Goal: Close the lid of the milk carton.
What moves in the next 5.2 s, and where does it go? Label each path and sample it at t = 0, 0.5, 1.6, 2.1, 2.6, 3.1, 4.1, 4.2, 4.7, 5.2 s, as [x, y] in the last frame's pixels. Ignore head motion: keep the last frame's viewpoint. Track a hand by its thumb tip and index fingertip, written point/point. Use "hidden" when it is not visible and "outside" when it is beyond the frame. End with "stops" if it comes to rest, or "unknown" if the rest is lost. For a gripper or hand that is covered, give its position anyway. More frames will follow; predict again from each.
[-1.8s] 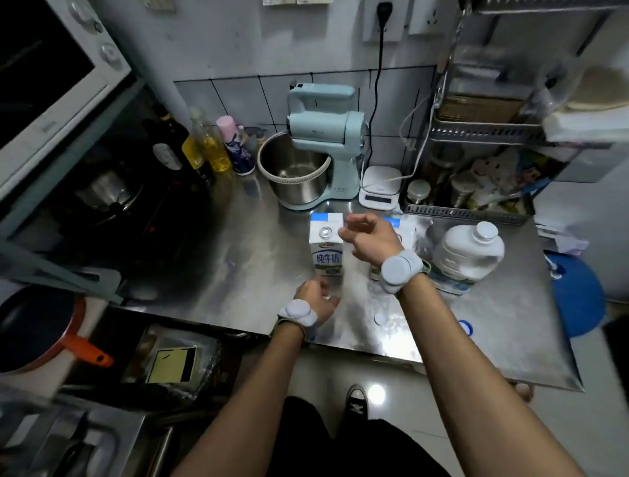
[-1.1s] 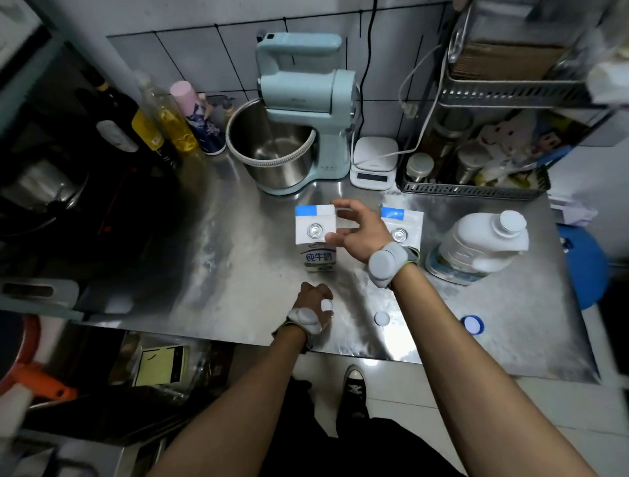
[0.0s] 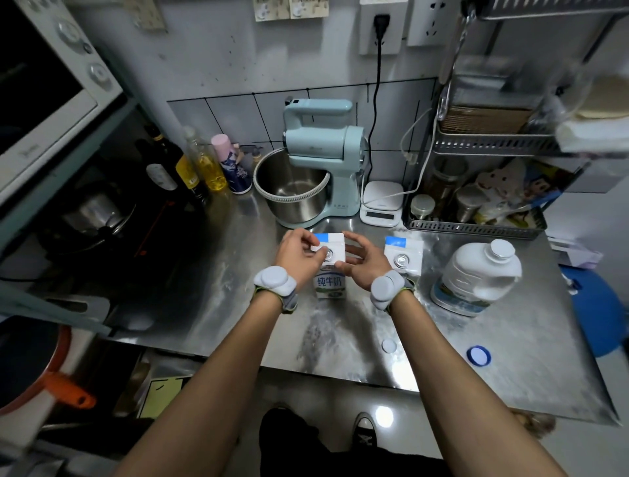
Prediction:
small white carton cap: [388, 345] [388, 345] [388, 345] [388, 345] [388, 345] [388, 345] [390, 339] [391, 330] [396, 275] [405, 258]
left hand: [323, 248]/[314, 244] [329, 259]/[330, 243] [331, 260]/[328, 248] [332, 257]/[324, 247] [327, 258]/[330, 244] [362, 296]/[357, 287] [393, 343]/[393, 332] [395, 335]/[394, 323] [399, 280]/[401, 266] [406, 266]/[409, 246]
right hand: [337, 271]/[343, 238] [338, 270]/[343, 238] [338, 271]/[345, 240] [339, 271]/[345, 239] [342, 271]/[346, 240] [394, 247]/[394, 241] [417, 268]/[421, 260] stops

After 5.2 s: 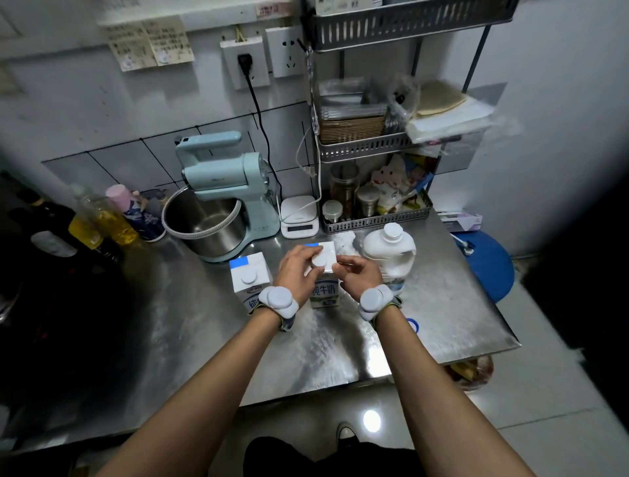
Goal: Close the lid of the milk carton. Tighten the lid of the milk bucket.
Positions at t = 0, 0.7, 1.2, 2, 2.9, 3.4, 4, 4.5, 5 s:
blue jug cap: [413, 326] [413, 326] [413, 326] [413, 326] [413, 326] [412, 325] [390, 296] [404, 225] [392, 228]
left hand: [321, 267]/[320, 248] [323, 269]/[319, 252] [324, 270]/[316, 253] [316, 263]/[325, 250] [391, 322]/[383, 307] [420, 333]/[410, 314] [397, 297]/[386, 285] [411, 229]/[399, 216] [401, 236]/[389, 213]
right hand: [336, 268]/[338, 261] [335, 268]/[338, 261] [337, 268]/[338, 262] [338, 267]/[339, 261] [409, 275]/[413, 270] [407, 257]/[409, 247] [401, 261]/[406, 249] stops

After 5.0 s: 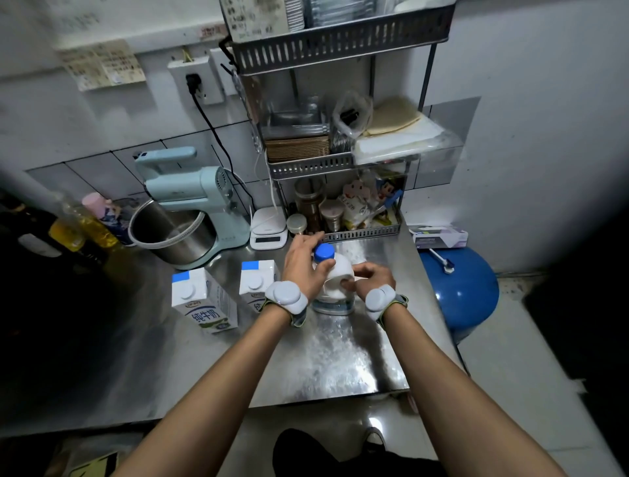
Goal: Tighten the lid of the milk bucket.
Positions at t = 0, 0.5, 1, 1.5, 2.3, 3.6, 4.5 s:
left hand: [330, 261]/[323, 236] [334, 262]/[326, 243] [344, 258]/[314, 251] [341, 263]/[326, 242] [338, 258]/[330, 240] [329, 260]/[328, 241] [334, 260]/[322, 246]

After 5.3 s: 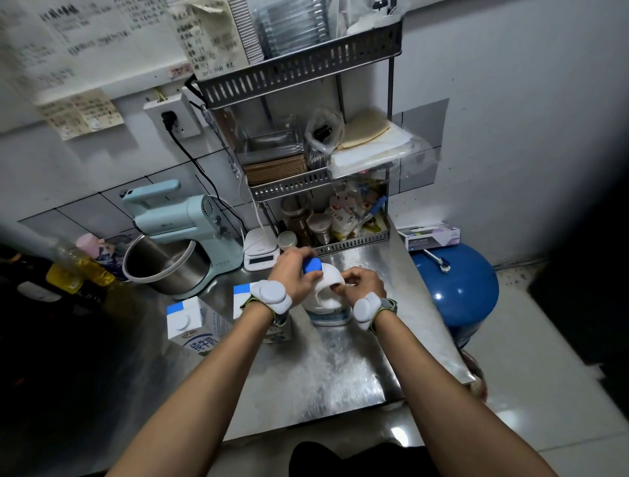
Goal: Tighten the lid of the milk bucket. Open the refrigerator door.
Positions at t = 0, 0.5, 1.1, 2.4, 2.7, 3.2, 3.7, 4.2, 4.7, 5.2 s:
left hand: [321, 272]/[315, 258] [322, 267]/[308, 263] [331, 274]/[311, 262] [319, 278]/[312, 262] [351, 275]/[353, 269] [573, 321]/[577, 319] outside outside outside outside
right hand: [332, 289]/[337, 283] [331, 289]/[337, 283] [336, 283]/[340, 277] [343, 287]/[350, 281] [407, 297]/[403, 302] outside outside outside unknown

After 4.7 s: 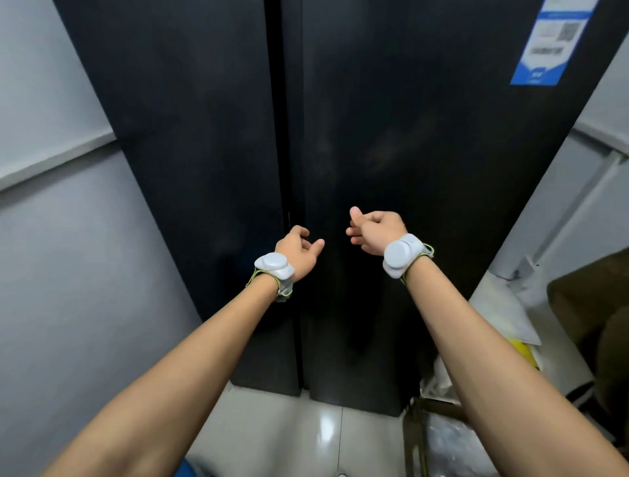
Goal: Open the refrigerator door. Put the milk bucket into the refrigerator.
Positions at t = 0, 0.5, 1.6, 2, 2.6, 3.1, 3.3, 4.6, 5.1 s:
black refrigerator door: [418, 172] [417, 163] [412, 177] [416, 205] [440, 243] [431, 290] [445, 286] [552, 336] outside
left hand: [323, 240]/[310, 234] [328, 222]/[305, 219] [320, 243]/[304, 245] [320, 284]/[315, 279] [337, 352]/[335, 362] [360, 381]/[349, 374] [398, 396]/[385, 375] outside/[498, 472] outside
right hand: [354, 206]/[350, 225] [344, 171]/[340, 202] [348, 183]/[341, 211] [364, 211]/[355, 246] [397, 320]/[406, 327] [427, 411]/[453, 380] [461, 425]/[481, 402] outside outside

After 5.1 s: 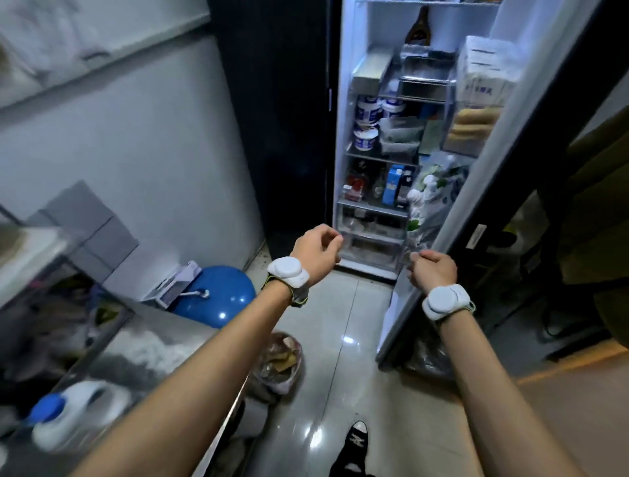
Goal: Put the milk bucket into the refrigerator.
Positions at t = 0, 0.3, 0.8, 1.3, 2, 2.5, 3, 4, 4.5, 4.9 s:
blue jug cap: [47, 408] [47, 408] [47, 408] [55, 404] [88, 370] [187, 244] [279, 127] outside outside outside
white plastic milk jug: [84, 417] [84, 417] [84, 417] [81, 418] [109, 404] [196, 288] [284, 180] [354, 13] outside outside
left hand: [338, 240]/[339, 243] [215, 301]/[216, 304] [48, 412]/[33, 417] [73, 431]/[35, 423] [94, 405]/[68, 389] [199, 294]/[177, 277] [286, 180]/[272, 168] [354, 8]/outside outside outside
right hand: [406, 255]/[408, 255] [291, 287]/[294, 279] [121, 365]/[125, 356] [99, 394]/[93, 380] [125, 372]/[128, 363] [204, 272]/[214, 267] [297, 159]/[303, 159] outside outside outside

